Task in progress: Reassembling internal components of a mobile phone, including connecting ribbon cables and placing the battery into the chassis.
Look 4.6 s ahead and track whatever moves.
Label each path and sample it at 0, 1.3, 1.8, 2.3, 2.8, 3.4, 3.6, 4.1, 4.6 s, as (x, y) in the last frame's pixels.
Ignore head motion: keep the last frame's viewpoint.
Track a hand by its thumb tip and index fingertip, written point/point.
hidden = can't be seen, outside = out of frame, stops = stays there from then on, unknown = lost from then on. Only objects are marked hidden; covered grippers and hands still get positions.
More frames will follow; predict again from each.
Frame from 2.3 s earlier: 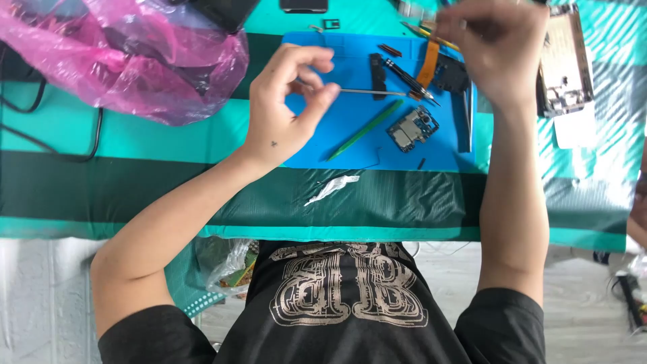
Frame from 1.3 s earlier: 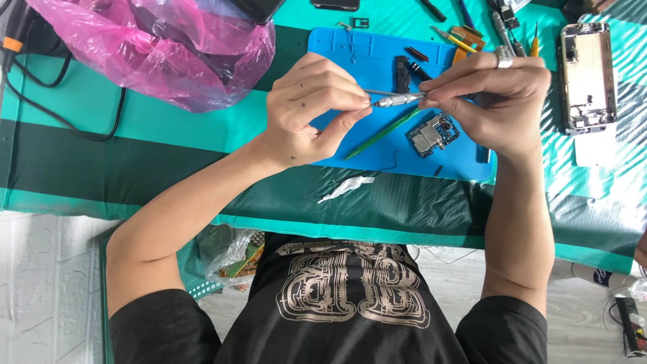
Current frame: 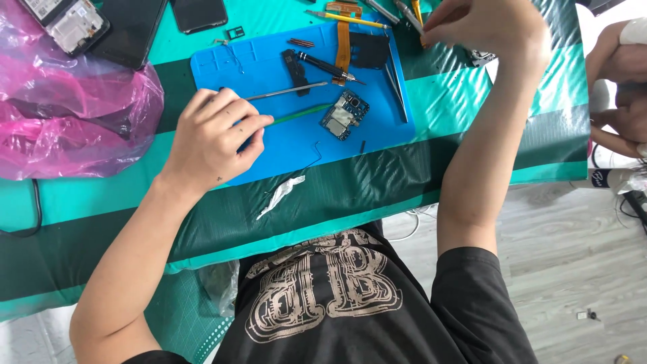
silver screwdriver with red cap: (412, 20) (311, 109) (292, 112) outside (416, 2) (419, 18) stops
bunch of small dark red screwdriver bits: (300, 42) (300, 42) (300, 42) (300, 42) (300, 42) (300, 42) (301, 44) (294, 24) (240, 100)
left hand: (260, 120)/(269, 121) (285, 131)/(268, 102) (270, 116)/(257, 116) (251, 97)/(242, 104) (248, 101)/(247, 100) (252, 104)/(251, 105) (254, 107)/(252, 106) (253, 104)/(250, 101) (267, 107)/(232, 83)
right hand: (426, 37)/(428, 31) (347, 98)/(343, 98) (339, 116)/(328, 102) (431, 5)/outside (340, 20)/(336, 17) (311, 38)/(315, 33) (312, 40)/(317, 34) (309, 23)/(310, 18) (262, 105)/(266, 109)

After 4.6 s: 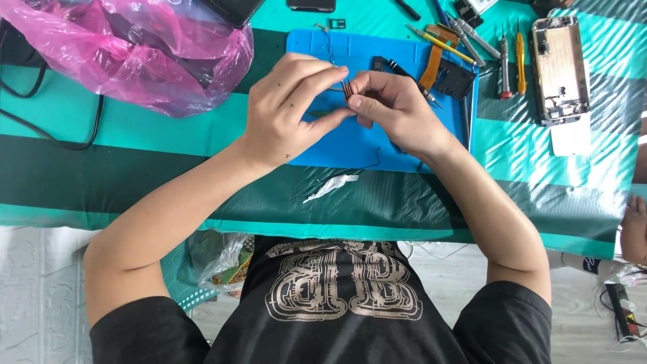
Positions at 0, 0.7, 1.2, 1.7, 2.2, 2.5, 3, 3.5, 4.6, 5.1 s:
bunch of small dark red screwdriver bits: (347, 89) (346, 91) (348, 93) (371, 95) hidden hidden hidden hidden hidden hidden
left hand: (358, 103)/(342, 72) (356, 100)/(342, 76) (352, 94)/(343, 80) (358, 96)/(354, 81) (291, 180)/(288, 177) (303, 321)/(326, 313) (282, 302)/(310, 297) (332, 301)/(340, 293) (344, 244)/(370, 263) (348, 172)/(370, 148)
right hand: (349, 100)/(349, 104) (346, 99)/(344, 101) (346, 105)/(345, 100) (350, 99)/(351, 103) outside unknown

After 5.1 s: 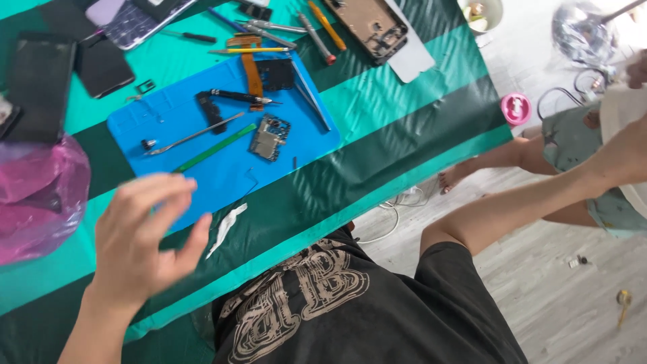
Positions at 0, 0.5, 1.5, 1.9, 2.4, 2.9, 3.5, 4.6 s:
black and silver bit-holder screwdriver: (242, 97) (242, 97) (228, 40) (230, 30) outside (280, 5) (255, 23) (250, 100)
green plastic pry tool: (213, 149) (213, 149) (213, 149) (213, 149) (202, 156) (196, 157) (188, 160) (188, 160)
metal spudger: (194, 134) (194, 134) (194, 134) (194, 134) (194, 134) (194, 134) (204, 142) (210, 149)
left hand: (208, 215)/(191, 192) (202, 167)/(187, 147) (195, 165)/(188, 161) (197, 168)/(185, 159) (190, 163)/(183, 156) (195, 164)/(184, 158) (186, 153)/(186, 143) (188, 153)/(191, 148)

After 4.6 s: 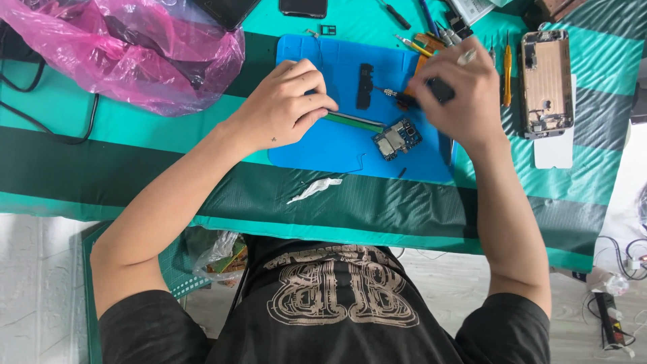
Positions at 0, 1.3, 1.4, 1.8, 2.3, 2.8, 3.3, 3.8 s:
black and silver bit-holder screwdriver: (409, 99) hidden hidden (397, 104) (411, 97) (448, 86) (435, 90) (430, 97)
small thin black screwdriver: (395, 15) (381, 125) (380, 127) (407, 69) stops
left hand: (330, 109)/(336, 107) (371, 134)/(373, 125) (372, 135)/(373, 125) (337, 67)/(333, 69) (336, 93)/(328, 81) (290, 59)/(304, 47) (346, 110)/(345, 99) (369, 162)/(393, 147)
right hand: (406, 80)/(415, 80) (366, 134)/(374, 120) (367, 135)/(375, 120) (412, 69)/(413, 67) (392, 96)/(407, 84) (434, 92)/(436, 78) (431, 89)/(438, 60) (418, 103)/(426, 67)

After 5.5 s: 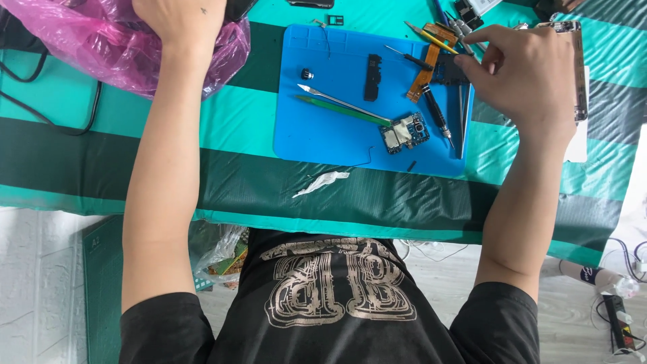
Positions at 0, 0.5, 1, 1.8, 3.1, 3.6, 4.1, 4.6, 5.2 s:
metal spudger: (344, 104) (344, 104) (344, 104) (344, 104) (344, 104) (344, 104) (336, 109) (437, 45) (363, 51)
phone chassis with battery: hidden hidden hidden (327, 14) (311, 7) (308, 12) (307, 8) (305, 5) (341, 21)
right hand: (459, 53)/(471, 40) (466, 50)/(478, 40) (449, 50)/(453, 45) (476, 74)/(492, 76) (508, 52)/(504, 48) (394, 86)/(400, 83) (353, 110)/(356, 106) (459, 41)/(450, 44) (412, 57)/(401, 53)

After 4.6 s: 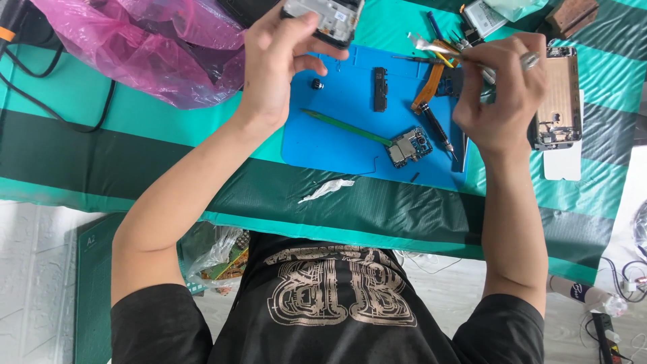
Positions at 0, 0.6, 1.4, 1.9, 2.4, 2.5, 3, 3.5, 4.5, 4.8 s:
metal spudger: (460, 57) (396, 59) (385, 92) (386, 101) (399, 99) (394, 101) (395, 98) (391, 96) (401, 88) (396, 92)
phone chassis with battery: (326, 15) (359, 31) (366, 30) (362, 35) (374, 42) (371, 43) (367, 42) (364, 43) (368, 45) (370, 46)
left hand: (312, 25)/(327, 4) (365, 78)/(358, 28) (364, 77)/(361, 43) (360, 85)/(350, 67) (359, 75)/(362, 43) (360, 79)/(361, 31) (360, 78)/(359, 31) (362, 78)/(358, 39) (358, 66)/(376, 73) (359, 70)/(376, 69)
right hand: (468, 57)/(459, 58) (423, 69)/(413, 65) (376, 97)/(377, 89) (379, 92)/(367, 82) (395, 95)/(385, 89) (390, 99)/(380, 92) (394, 90)/(381, 85) (390, 90)/(378, 85) (394, 78)/(385, 76) (394, 82)/(379, 78)

